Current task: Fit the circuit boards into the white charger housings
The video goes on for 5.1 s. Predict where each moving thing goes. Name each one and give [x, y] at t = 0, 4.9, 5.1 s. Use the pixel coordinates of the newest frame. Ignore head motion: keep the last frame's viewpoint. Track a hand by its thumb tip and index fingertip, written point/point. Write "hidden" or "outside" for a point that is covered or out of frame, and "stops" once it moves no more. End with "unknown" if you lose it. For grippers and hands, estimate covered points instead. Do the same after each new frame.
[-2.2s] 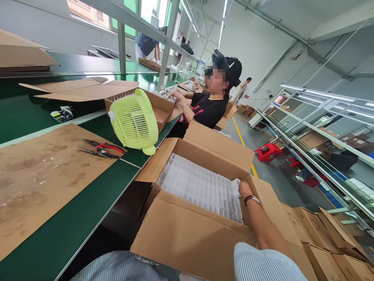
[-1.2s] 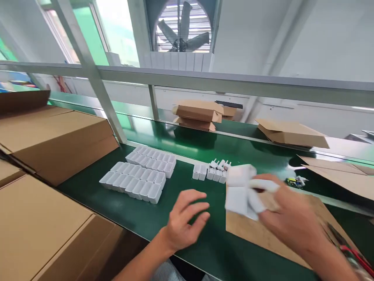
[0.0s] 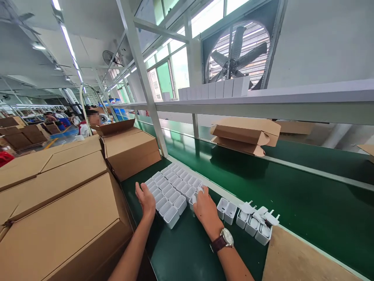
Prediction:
left hand: [142, 181]/[137, 178] [194, 174]/[193, 176] [204, 177]/[205, 175]
right hand: [201, 202]/[196, 199] [174, 240]/[177, 231] [184, 250]/[189, 243]

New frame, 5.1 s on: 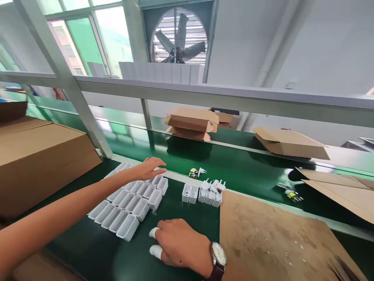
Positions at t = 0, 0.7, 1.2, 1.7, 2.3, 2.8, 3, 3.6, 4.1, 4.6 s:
circuit board with white plug cap: [195, 173] [202, 159] [264, 243] [279, 243] [265, 238] [235, 233] [228, 229] [230, 231] [230, 232] [226, 218]
circuit board with white plug cap: [292, 194] [292, 194] [280, 188] [287, 209] [296, 241] stops
white charger housing: [193, 194] [193, 194] [193, 194] [193, 194] [195, 191] [210, 225] stops
left hand: [166, 169]/[165, 167] [206, 163]/[202, 159] [250, 242]/[271, 232] [266, 243]/[274, 226] [195, 200]/[199, 178] [211, 238]/[221, 209] [212, 242]/[215, 205] [210, 243]/[213, 210] [209, 242]/[212, 210] [211, 243]/[211, 207]

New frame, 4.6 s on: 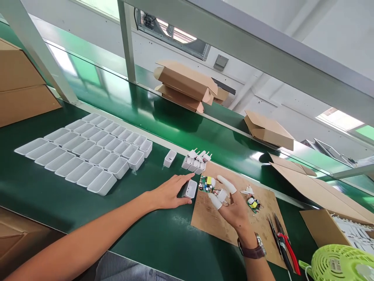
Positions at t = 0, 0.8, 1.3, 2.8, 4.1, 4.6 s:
circuit board with white plug cap: [209, 185] [200, 191] [200, 191] [189, 181] [187, 187] [186, 187]
left hand: [189, 202]/[194, 175] [188, 191]/[197, 175] [188, 192]/[197, 175] [193, 195]/[185, 159] [190, 191]/[192, 181] [190, 196]/[191, 169]
right hand: [212, 193]/[215, 176] [205, 200]/[204, 184] [204, 201]/[205, 185] [195, 195]/[190, 187] [193, 196]/[191, 186] [193, 198]/[187, 189]

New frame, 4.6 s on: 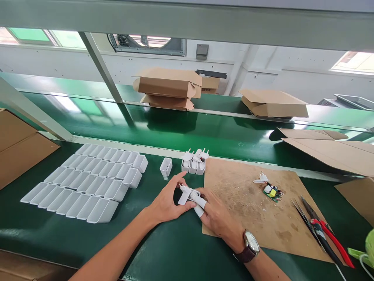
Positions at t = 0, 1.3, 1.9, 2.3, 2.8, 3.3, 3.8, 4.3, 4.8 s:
circuit board with white plug cap: [185, 194] [191, 189] [174, 161] [181, 158] [181, 158] hidden hidden hidden hidden
circuit board with white plug cap: [271, 190] [271, 190] [271, 190] [271, 190] [271, 190] [265, 188] [203, 198] stops
circuit board with white plug cap: hidden hidden outside outside outside outside outside [267, 153] [235, 172]
white charger housing: [185, 199] [187, 196] [173, 166] [178, 164] stops
white charger housing: [166, 167] [166, 167] [166, 167] [169, 165] [168, 168] [185, 196] stops
left hand: [193, 202]/[187, 173] [191, 202]/[190, 174] [174, 171]/[166, 151] [167, 166]/[168, 150] [167, 168]/[167, 156] [188, 200]/[192, 183] [186, 205]/[190, 185] [186, 205]/[188, 181] [186, 206]/[189, 180]
right hand: [198, 204]/[188, 195] [197, 200]/[191, 194] [196, 204]/[190, 198] [194, 203]/[187, 200] [235, 183]/[232, 173] [262, 189]/[259, 180] [210, 196]/[207, 180] [262, 156]/[263, 147] [232, 174]/[232, 162]

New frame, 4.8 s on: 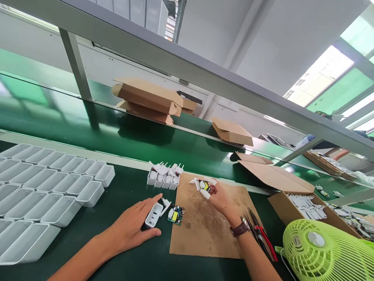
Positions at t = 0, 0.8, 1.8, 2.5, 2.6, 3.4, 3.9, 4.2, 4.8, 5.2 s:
circuit board with white plug cap: [175, 215] [172, 219] [166, 216] [171, 210] [168, 211] [166, 214] [167, 213] [167, 213] [167, 214] [167, 217]
circuit board with white plug cap: [205, 187] [195, 196] stops
white charger housing: [154, 215] [146, 218] [149, 210] [158, 210] [159, 212] [160, 212] [159, 213] [159, 213] [159, 213] [160, 216]
left hand: [155, 225]/[162, 195] [156, 226]/[159, 191] [150, 225]/[158, 190] [155, 217]/[160, 190] [155, 217]/[161, 192] [152, 215]/[164, 194] [154, 216]/[164, 194] [153, 217]/[164, 197] [154, 217]/[165, 199] [157, 220]/[167, 200]
right hand: [202, 188]/[202, 177] [187, 227]/[163, 211] [174, 220]/[168, 203] [178, 219]/[181, 204] [177, 221]/[178, 206] [175, 224]/[173, 207] [175, 223]/[173, 205] [175, 223]/[173, 206] [175, 223]/[172, 207] [171, 226]/[169, 206]

